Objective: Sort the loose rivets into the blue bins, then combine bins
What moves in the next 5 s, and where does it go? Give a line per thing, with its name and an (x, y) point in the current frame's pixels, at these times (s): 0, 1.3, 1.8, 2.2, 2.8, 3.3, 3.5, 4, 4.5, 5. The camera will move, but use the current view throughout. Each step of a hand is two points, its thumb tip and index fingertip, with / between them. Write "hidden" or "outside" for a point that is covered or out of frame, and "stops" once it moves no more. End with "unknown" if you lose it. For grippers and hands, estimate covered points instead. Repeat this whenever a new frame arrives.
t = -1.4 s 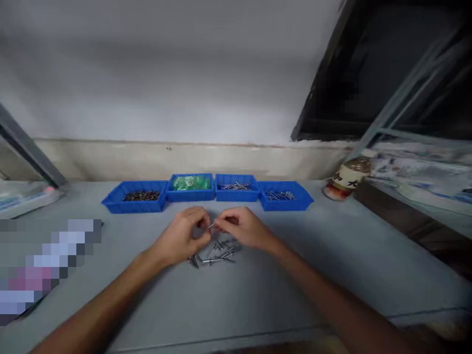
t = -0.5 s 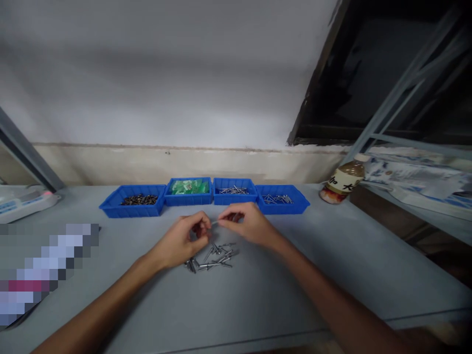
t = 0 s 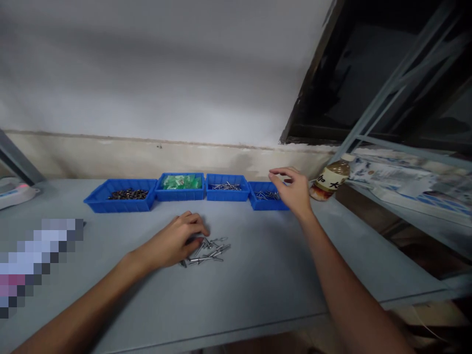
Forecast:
small silver rivet: hidden (204, 222) (203, 225) (261, 177) hidden hidden hidden hidden hidden hidden
long silver rivet: hidden hidden hidden hidden (204, 230) (210, 220) (213, 217) (207, 216) (205, 216) (217, 188)
left hand: (200, 239)/(209, 239) (198, 224)/(202, 226) (198, 226)/(202, 223) (204, 235)/(211, 229) (202, 229)/(205, 230) (207, 223)/(208, 224) (207, 223)/(207, 227) (201, 216)/(205, 223) (193, 219)/(199, 225) (196, 222)/(197, 228)
right hand: (272, 174)/(269, 172) (209, 224)/(207, 225) (210, 226)/(205, 229) (262, 179)/(261, 178) (222, 231)/(218, 236) (212, 225)/(208, 228) (208, 219)/(209, 218) (211, 213)/(208, 221) (210, 219)/(209, 224) (222, 189)/(221, 195)

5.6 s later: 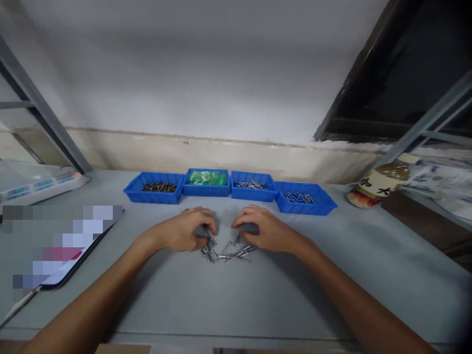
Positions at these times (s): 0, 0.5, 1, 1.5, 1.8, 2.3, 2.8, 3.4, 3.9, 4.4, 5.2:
small silver rivet: hidden (223, 234) (231, 219) (232, 217) (235, 215) hidden hidden hidden hidden hidden hidden
long silver rivet: hidden hidden hidden hidden hidden (223, 236) (226, 235) (227, 214) (233, 210) (231, 216) hidden
left hand: (202, 239)/(216, 239) (216, 233)/(217, 238) (230, 219)/(229, 228) (228, 218)/(229, 224) (229, 222)/(231, 225) (212, 233)/(219, 235) (218, 236)/(219, 240) (235, 218)/(230, 222) (225, 207)/(224, 213) (221, 216)/(224, 228) (223, 236)/(227, 236)
right hand: (245, 233)/(232, 231) (243, 227)/(237, 230) (232, 218)/(237, 216) (234, 219)/(239, 206) (238, 213)/(237, 211) (293, 177)/(288, 179) (239, 229)/(236, 235) (232, 229)/(238, 242) (238, 214)/(242, 226) (240, 215)/(241, 223) (249, 207)/(248, 213)

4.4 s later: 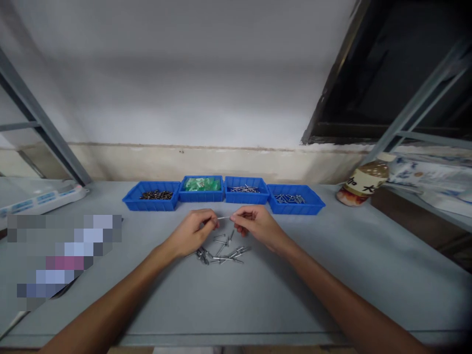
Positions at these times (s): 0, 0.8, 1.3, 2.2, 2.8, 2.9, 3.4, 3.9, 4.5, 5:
left hand: (214, 219)/(217, 230) (217, 238)/(220, 238) (217, 229)/(219, 232) (217, 234)/(217, 231) (222, 222)/(222, 225) (224, 225)/(224, 226) (223, 226)/(224, 229) (223, 224)/(222, 228) (219, 223)/(220, 223) (223, 241)/(227, 239)
right hand: (231, 217)/(233, 224) (240, 209)/(240, 215) (230, 224)/(230, 231) (283, 181)/(286, 177) (230, 221)/(226, 223) (232, 220)/(231, 220) (229, 220)/(225, 219) (229, 221)/(226, 222) (230, 222)/(229, 223) (280, 187)/(276, 186)

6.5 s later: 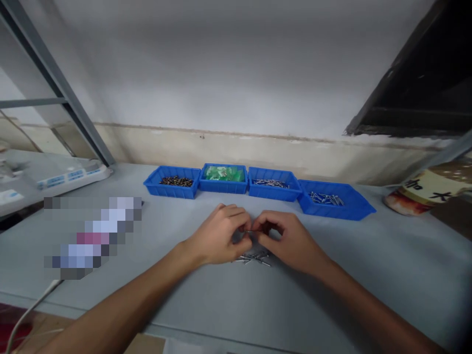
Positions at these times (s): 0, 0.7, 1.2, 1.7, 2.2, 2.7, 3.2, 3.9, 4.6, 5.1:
small silver rivet: (252, 232) (250, 231) (280, 199) hidden hidden hidden hidden hidden hidden hidden
small silver rivet: hidden hidden (250, 231) (248, 235) (255, 224) (256, 218) hidden hidden hidden hidden
long silver rivet: hidden hidden hidden hidden hidden hidden hidden (226, 235) (247, 228) (250, 220)
left hand: (244, 237)/(247, 237) (245, 232)/(245, 236) (240, 227)/(241, 231) (244, 235)/(248, 236) (248, 221)/(251, 225) (248, 219)/(251, 220) (243, 231)/(244, 231) (225, 240)/(229, 240) (249, 229)/(248, 229) (243, 222)/(246, 226)
right hand: (260, 235)/(254, 237) (254, 233)/(249, 241) (288, 200)/(284, 201) (280, 211)/(273, 212) (255, 228)/(255, 233) (259, 224)/(257, 221) (321, 183)/(322, 176) (260, 229)/(254, 230) (257, 228)/(257, 238) (263, 221)/(256, 223)

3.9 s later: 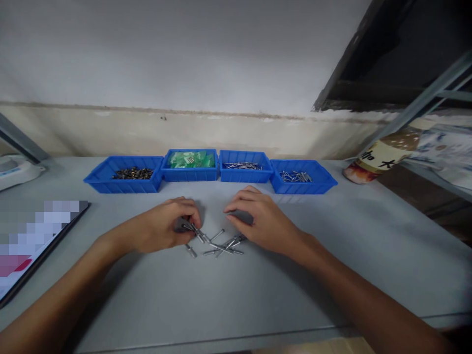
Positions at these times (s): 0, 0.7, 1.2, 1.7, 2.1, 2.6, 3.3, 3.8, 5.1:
long silver rivet: (193, 228) (214, 217) (217, 208) (238, 163) hidden hidden hidden hidden hidden
silver rivet: hidden hidden hidden hidden (213, 216) (216, 213) (215, 204) (214, 206) hidden
left hand: (192, 233)/(197, 233) (217, 219)/(215, 219) (209, 212)/(214, 215) (205, 213)/(209, 209) (204, 216)/(209, 219) (205, 211)/(211, 215) (220, 214)/(218, 224) (219, 212)/(220, 223) (204, 233)/(205, 235)
right hand: (229, 217)/(223, 218) (225, 216)/(225, 227) (231, 208)/(224, 211) (249, 167)/(244, 169) (259, 172)/(253, 173) (227, 210)/(219, 208) (219, 211)/(216, 209) (218, 208)/(219, 230) (223, 216)/(225, 225)

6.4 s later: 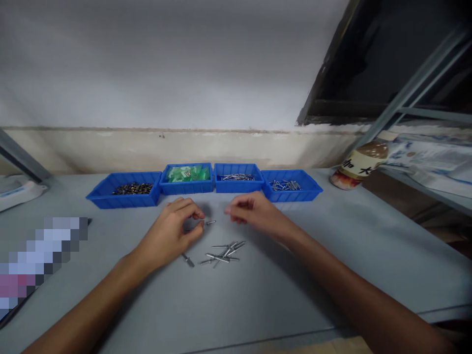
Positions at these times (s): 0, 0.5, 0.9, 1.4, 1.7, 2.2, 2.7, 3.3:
long silver rivet: (209, 222) (211, 223) (208, 209) (204, 207) (207, 214) (211, 210) (211, 213) (227, 184)
left hand: (202, 222)/(204, 223) (209, 222)/(210, 226) (214, 212)/(216, 215) (207, 211)/(205, 212) (208, 214)/(205, 213) (205, 209)/(206, 212) (203, 211)/(205, 210) (202, 211)/(203, 210)
right hand: (225, 206)/(226, 214) (221, 213)/(219, 217) (213, 223)/(214, 235) (215, 218)/(222, 235) (216, 217)/(219, 234) (219, 214)/(217, 222) (219, 212)/(223, 228) (232, 189)/(231, 186)

